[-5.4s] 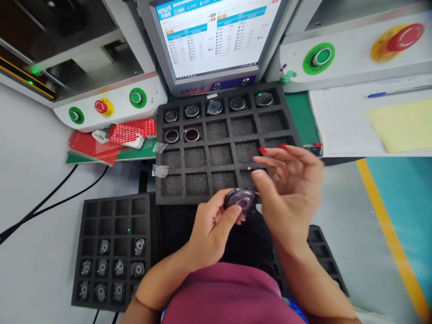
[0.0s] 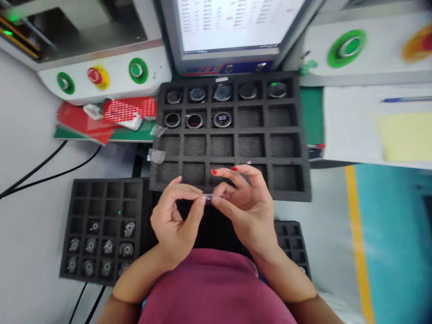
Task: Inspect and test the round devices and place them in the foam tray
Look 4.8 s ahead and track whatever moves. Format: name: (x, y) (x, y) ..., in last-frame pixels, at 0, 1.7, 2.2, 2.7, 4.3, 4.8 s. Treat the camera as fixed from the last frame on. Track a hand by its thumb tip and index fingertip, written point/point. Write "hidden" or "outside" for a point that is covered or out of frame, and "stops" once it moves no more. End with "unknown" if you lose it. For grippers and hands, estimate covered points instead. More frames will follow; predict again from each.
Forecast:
round black smartwatch: (129, 228) (129, 228) (129, 228) (129, 228) (132, 235) (131, 238)
clear protective film: hidden hidden (118, 235) (152, 203) hidden hidden
left hand: (198, 194)/(196, 197) (129, 231)/(132, 232) (124, 236)/(120, 239) (152, 201)/(151, 207) (131, 235)/(132, 231) (133, 238)/(128, 236)

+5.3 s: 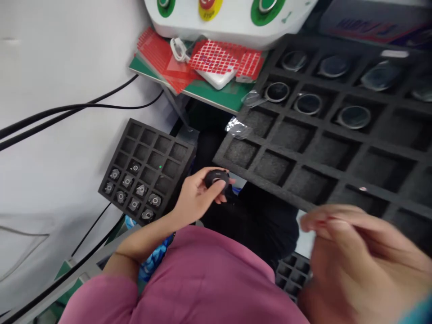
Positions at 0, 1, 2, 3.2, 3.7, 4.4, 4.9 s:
round black smartwatch: (217, 180) (276, 211) (262, 176) (293, 185) (299, 193) (298, 199) (322, 210)
left hand: (226, 181)/(227, 174) (290, 230)/(309, 218) (276, 176)/(287, 167) (298, 193)/(312, 169) (306, 204)/(338, 173) (310, 197)/(333, 199) (320, 223)/(335, 214)
right hand: (309, 213)/(316, 220) (293, 199)/(305, 202) (310, 204)/(321, 207) (281, 200)/(286, 209) (281, 203)/(312, 193) (296, 209)/(318, 188) (327, 219)/(334, 196)

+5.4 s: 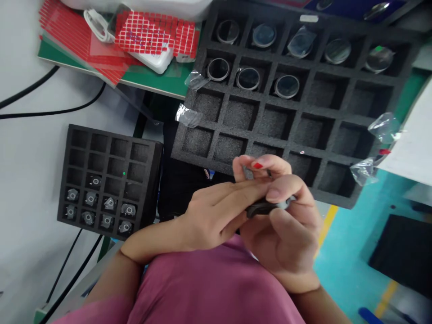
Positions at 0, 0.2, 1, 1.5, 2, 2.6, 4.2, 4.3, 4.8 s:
round black smartwatch: (267, 207) (266, 213) (273, 207) (285, 72) (273, 100) stops
round black smartwatch: (95, 182) (95, 182) (95, 182) (95, 182) (95, 182) (95, 182) (109, 177) (152, 176) (249, 184)
left hand: (256, 212)/(280, 197) (254, 212)/(284, 199) (259, 207)/(287, 182) (281, 81)/(277, 75) (256, 126)/(267, 105) (234, 177)/(236, 185) (120, 175)/(117, 171) (160, 178)/(165, 164) (241, 202)/(267, 157)
right hand: (262, 203)/(267, 210) (259, 207)/(274, 220) (288, 207)/(285, 208) outside (423, 180)/outside (242, 178)/(269, 168) unknown

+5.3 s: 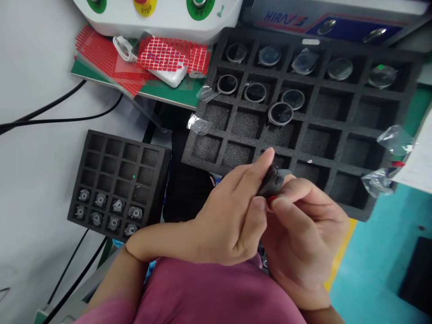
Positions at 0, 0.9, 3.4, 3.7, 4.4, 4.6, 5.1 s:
round black smartwatch: (271, 183) (276, 171) hidden (361, 243) (321, 199) (320, 198) hidden
left hand: (267, 201)/(292, 155) (269, 182)/(296, 139) unknown
right hand: (270, 193)/(274, 210) (286, 191)/(288, 210) unknown

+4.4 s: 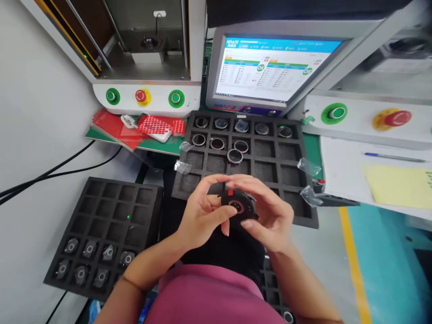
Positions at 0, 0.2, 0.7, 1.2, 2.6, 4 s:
round black smartwatch: (238, 205) (239, 205) (244, 214) (239, 221) (233, 210) (244, 217)
left hand: (243, 211)/(230, 184) (247, 210)/(228, 191) (243, 223)/(233, 208) (249, 230)/(224, 209) (230, 218)/(223, 206) (242, 218)/(234, 186)
right hand: (241, 223)/(240, 189) (251, 218)/(240, 190) (239, 216)/(240, 208) (224, 232)/(228, 212) (228, 219)/(227, 202) (243, 237)/(237, 189)

